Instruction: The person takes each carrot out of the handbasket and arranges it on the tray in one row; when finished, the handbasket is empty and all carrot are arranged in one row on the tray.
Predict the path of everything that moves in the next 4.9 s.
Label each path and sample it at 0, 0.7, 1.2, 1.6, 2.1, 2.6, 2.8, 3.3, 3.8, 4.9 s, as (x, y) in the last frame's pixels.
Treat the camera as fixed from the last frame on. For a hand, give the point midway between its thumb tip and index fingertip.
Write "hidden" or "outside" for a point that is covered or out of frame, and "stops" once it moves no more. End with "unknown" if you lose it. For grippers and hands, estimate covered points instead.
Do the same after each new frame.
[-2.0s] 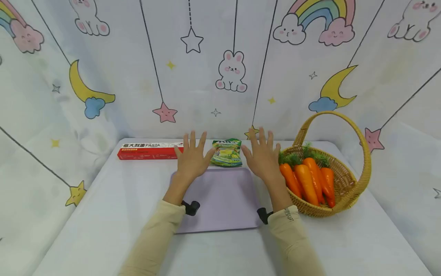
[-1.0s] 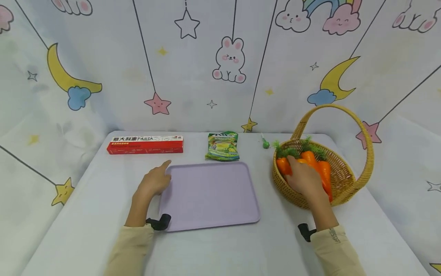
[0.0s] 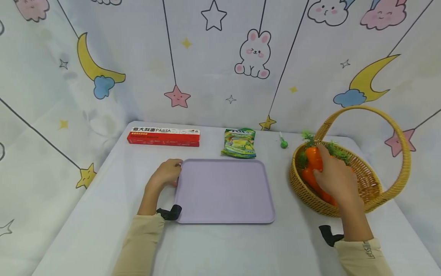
orange carrot with green top: (316, 163) (251, 154) (219, 166) (200, 179) (187, 186) stops
right hand: (317, 157) (251, 142) (219, 154) (199, 166) (187, 177) (184, 177) (185, 176) (190, 172) (230, 147) (330, 165)

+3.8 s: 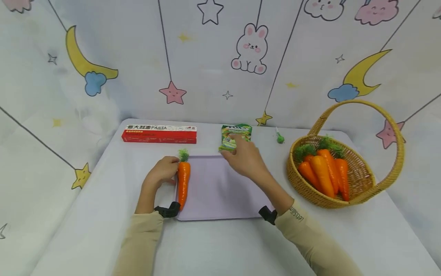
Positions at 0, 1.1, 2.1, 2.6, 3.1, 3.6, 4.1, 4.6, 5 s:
yellowish-orange carrot with green top: (322, 174) (321, 172) (315, 165) (317, 154) (286, 149) (253, 152) (225, 163) (203, 177) (198, 180)
right hand: (229, 144) (326, 159) (321, 163) (320, 146) (287, 137) (254, 142) (225, 152) (201, 170) (198, 169)

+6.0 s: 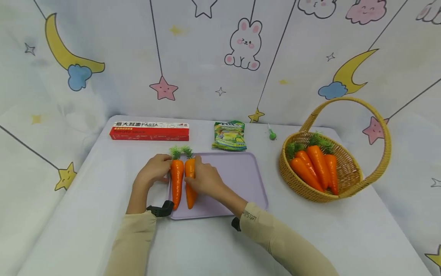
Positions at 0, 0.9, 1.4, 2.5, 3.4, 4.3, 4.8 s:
orange carrot with green top: (319, 164) (319, 164) (316, 164) (316, 157) (292, 146) (231, 164) (211, 176)
right hand: (192, 168) (312, 136) (319, 150) (318, 154) (293, 132) (231, 150) (210, 163)

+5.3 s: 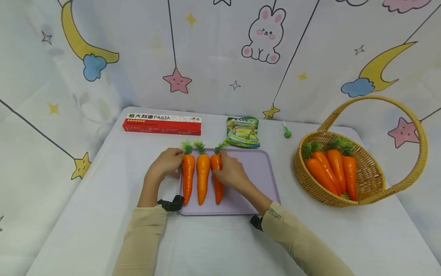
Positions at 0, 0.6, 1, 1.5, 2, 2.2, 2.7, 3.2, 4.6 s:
orange carrot with green top: (325, 168) (325, 168) (325, 168) (325, 168) (325, 168) (325, 168) (321, 158) (322, 161) (329, 161)
right hand: (218, 163) (217, 162) (218, 162) (237, 153) (318, 139) (325, 149) (324, 164) (319, 165) (329, 147)

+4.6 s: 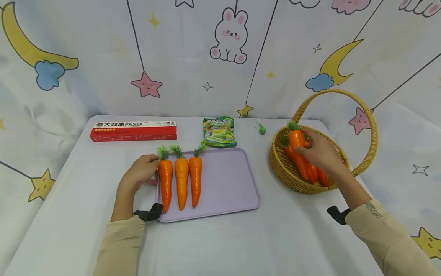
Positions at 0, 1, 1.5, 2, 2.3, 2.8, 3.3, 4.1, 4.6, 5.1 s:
orange carrot with green top: (299, 153) (249, 158) (212, 178) stops
right hand: (299, 139) (249, 146) (225, 162) (212, 165) (210, 165) (213, 164) (238, 151) (298, 132) (299, 144) (296, 149)

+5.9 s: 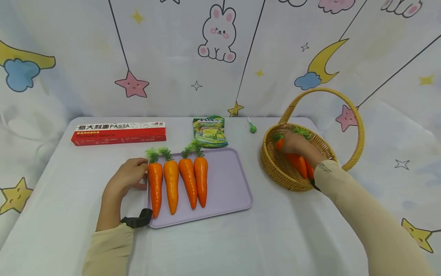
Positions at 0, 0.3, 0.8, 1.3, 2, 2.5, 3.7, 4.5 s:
orange carrot with green top: (290, 156) (291, 153) (282, 150) (234, 171) (216, 179) (214, 180) stops
right hand: (287, 143) (287, 142) (278, 136) (231, 156) (214, 164) (213, 164) (238, 147) (293, 135)

